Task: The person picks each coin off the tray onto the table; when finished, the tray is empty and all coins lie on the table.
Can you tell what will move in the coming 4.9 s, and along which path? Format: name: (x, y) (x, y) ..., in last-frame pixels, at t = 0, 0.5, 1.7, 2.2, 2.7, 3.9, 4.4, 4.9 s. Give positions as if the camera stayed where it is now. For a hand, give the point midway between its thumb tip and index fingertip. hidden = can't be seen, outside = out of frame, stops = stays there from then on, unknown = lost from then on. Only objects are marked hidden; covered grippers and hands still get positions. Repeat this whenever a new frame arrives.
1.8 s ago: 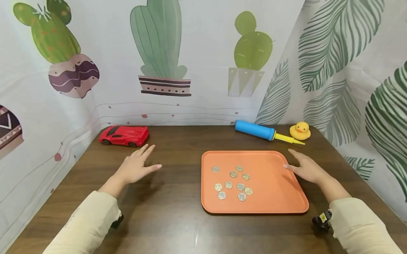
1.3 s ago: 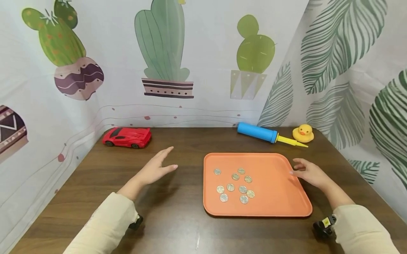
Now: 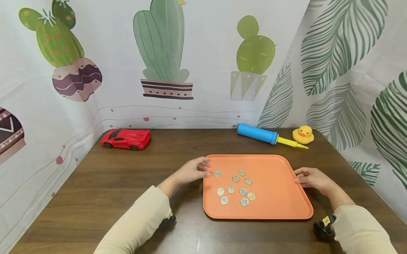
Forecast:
silver coin: (218, 174) (218, 174) (218, 174) (218, 173) (217, 170) (194, 161) (192, 163) (192, 164)
left hand: (211, 167) (215, 169) (220, 175) (220, 173) (218, 168) (194, 160) (193, 162) (192, 163)

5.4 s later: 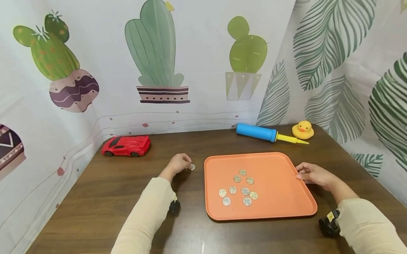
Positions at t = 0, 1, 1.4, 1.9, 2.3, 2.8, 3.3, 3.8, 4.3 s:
left hand: (191, 165) (204, 159) (214, 158) (228, 160) (236, 164) (243, 168) (243, 172) stops

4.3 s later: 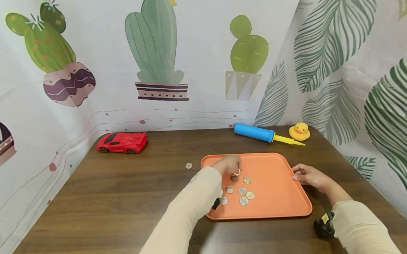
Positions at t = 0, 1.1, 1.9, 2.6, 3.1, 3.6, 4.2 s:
pale gold coin: (237, 172) (227, 165) (197, 160) (176, 164) stops
left hand: (240, 171) (229, 164) (199, 158) (178, 162) stops

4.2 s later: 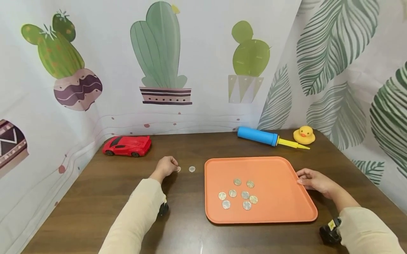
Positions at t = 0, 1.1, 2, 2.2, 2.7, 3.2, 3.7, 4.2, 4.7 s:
pale gold coin: (237, 182) (237, 182) (237, 182) (237, 182) (237, 182) (237, 182) (237, 182) (235, 180) (231, 173)
left hand: (180, 167) (196, 161) (219, 167) (224, 170) (234, 175) (239, 180) (239, 182) (238, 180) (233, 172)

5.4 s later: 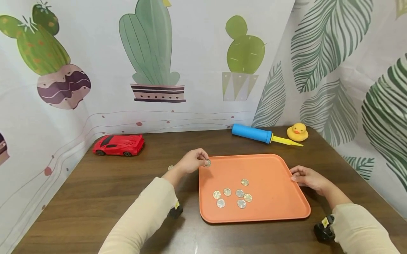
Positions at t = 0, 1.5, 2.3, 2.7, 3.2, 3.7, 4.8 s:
pale gold coin: (207, 163) (164, 163) (156, 169) stops
left hand: (209, 162) (163, 161) (156, 168) (155, 169) (157, 169) (157, 168) (181, 162)

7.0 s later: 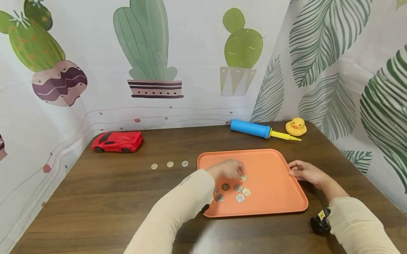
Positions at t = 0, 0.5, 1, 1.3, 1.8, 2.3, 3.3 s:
pale gold coin: (244, 177) (245, 179) (244, 178) (243, 176) (235, 167) (222, 164) (175, 161)
left hand: (244, 177) (247, 179) (245, 178) (244, 174) (236, 165) (223, 163) (175, 160)

